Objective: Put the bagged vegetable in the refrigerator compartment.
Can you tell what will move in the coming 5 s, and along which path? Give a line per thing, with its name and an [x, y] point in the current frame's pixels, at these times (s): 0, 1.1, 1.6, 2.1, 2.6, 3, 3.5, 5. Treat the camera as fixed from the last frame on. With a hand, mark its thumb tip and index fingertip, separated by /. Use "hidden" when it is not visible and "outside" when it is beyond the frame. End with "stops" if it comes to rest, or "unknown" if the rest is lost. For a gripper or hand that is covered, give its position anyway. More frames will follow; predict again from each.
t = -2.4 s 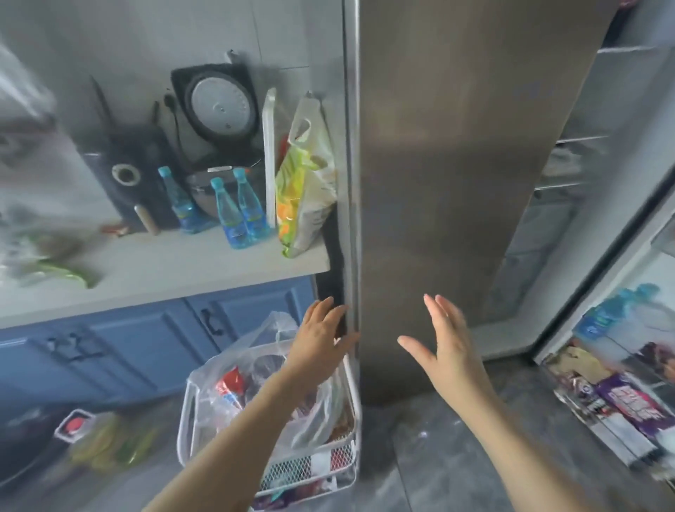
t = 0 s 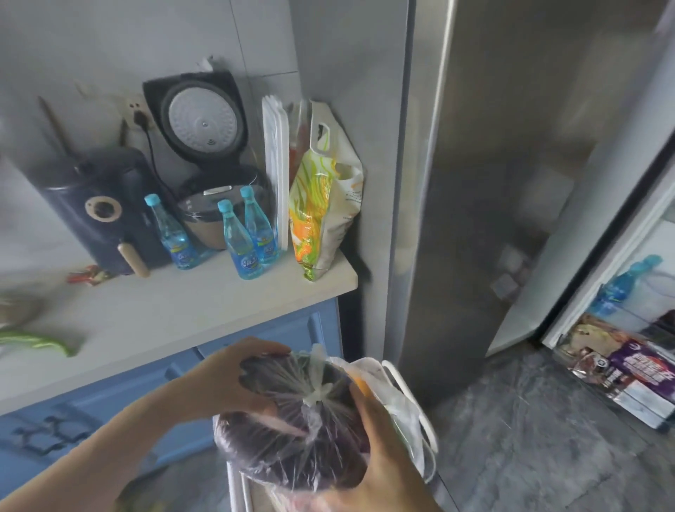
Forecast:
clear bag of purple vegetables: [295, 424] outside outside outside outside outside outside outside
left hand: [273, 412]/[291, 353] outside outside outside outside [615, 2]/[597, 4] [641, 8]/outside outside/[660, 14]
right hand: [306, 498]/[338, 386] outside outside outside outside outside [629, 25]/[632, 2] [653, 60]/[655, 31]

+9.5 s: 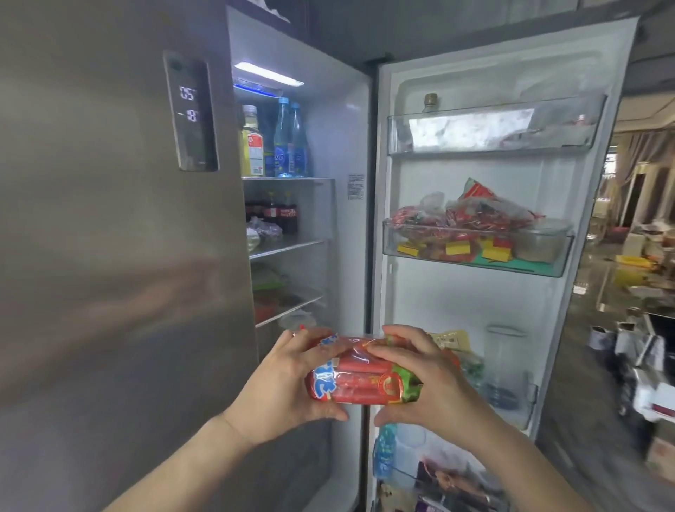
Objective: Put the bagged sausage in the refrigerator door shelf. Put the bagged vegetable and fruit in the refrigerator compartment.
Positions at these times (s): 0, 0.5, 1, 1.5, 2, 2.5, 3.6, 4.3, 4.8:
red sausage pack: [364, 373] [378, 287] [401, 302] [436, 336] [429, 345] stops
left hand: [355, 421]/[353, 340] [376, 316]/[366, 273] [399, 320]/[393, 289] [427, 351]/[434, 326] [425, 346]/[423, 337] [406, 381]/[399, 362] outside outside outside
right hand: [372, 429]/[365, 345] [385, 317]/[374, 277] [403, 322]/[398, 294] [440, 348]/[437, 321] [432, 361]/[446, 331] [413, 388]/[426, 354] outside outside outside

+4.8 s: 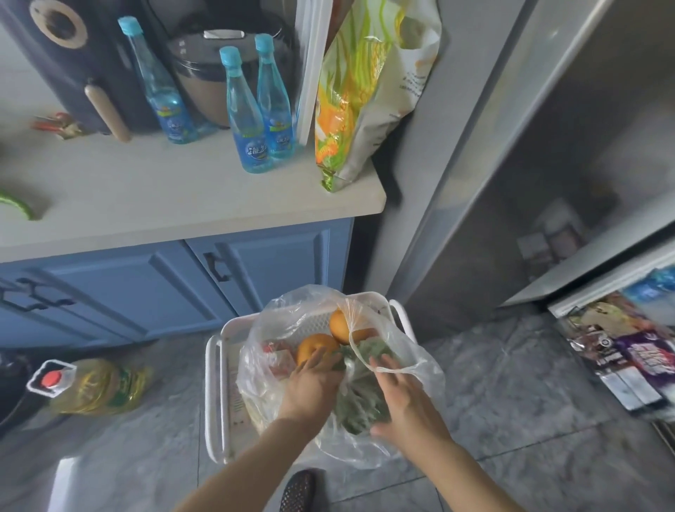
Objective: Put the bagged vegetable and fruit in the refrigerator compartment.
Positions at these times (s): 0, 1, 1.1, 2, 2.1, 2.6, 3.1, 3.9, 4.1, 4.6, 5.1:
clear bag of dark leafy greens: [362, 391] [317, 378] [314, 374] [389, 345] [384, 357] outside outside outside outside outside outside
left hand: [337, 388]/[342, 395] [306, 408]/[314, 340] [304, 403]/[310, 337] [440, 384]/[436, 284] [470, 399]/[434, 282] outside outside outside outside outside outside
right hand: [367, 423]/[370, 353] [309, 429]/[323, 343] [304, 425]/[319, 342] [442, 367]/[426, 314] [457, 368]/[434, 326] outside outside outside outside outside outside

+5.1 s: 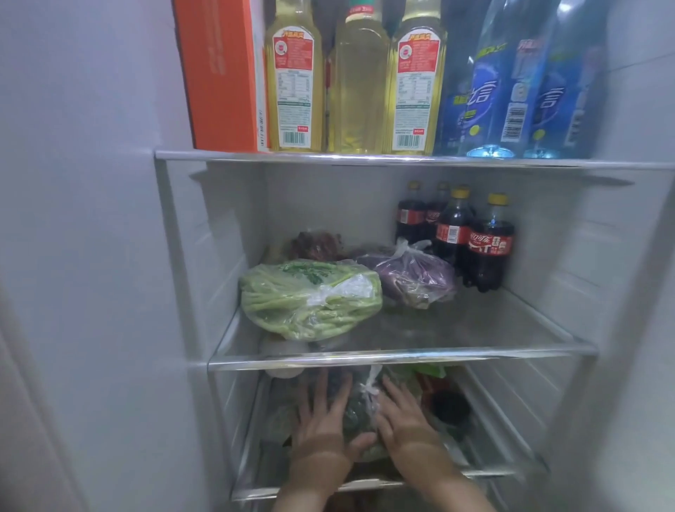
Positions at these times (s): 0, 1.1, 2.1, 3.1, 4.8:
clear bag of dark leafy greens: [362, 406] [371, 375] stops
left hand: [376, 435]/[350, 370] [382, 442]/[367, 386] unknown
right hand: [373, 410]/[368, 381] [407, 449]/[411, 400] unknown

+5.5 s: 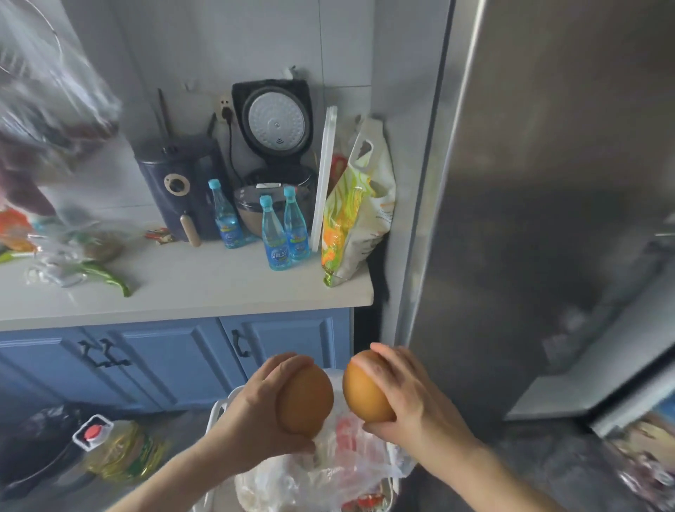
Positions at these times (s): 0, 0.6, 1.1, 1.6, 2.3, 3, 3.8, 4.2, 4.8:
round orange fruit: [304, 399] [560, 335] outside outside [589, 157] [559, 160] [558, 157] [550, 154] [550, 154]
round orange fruit: [368, 387] [663, 369] outside outside [672, 140] [646, 147] [633, 144] [645, 141] [662, 139]
left hand: [317, 454]/[314, 362] [588, 396]/[595, 299] outside outside [632, 153]/[600, 127] [603, 157]/[577, 133] [587, 146]/[578, 133] [639, 126]/[605, 121] outside
right hand: [362, 429]/[355, 362] [628, 399]/[637, 321] outside outside [651, 166]/[642, 128] [627, 174]/[612, 143] [609, 169]/[597, 142] [607, 156]/[613, 130] outside

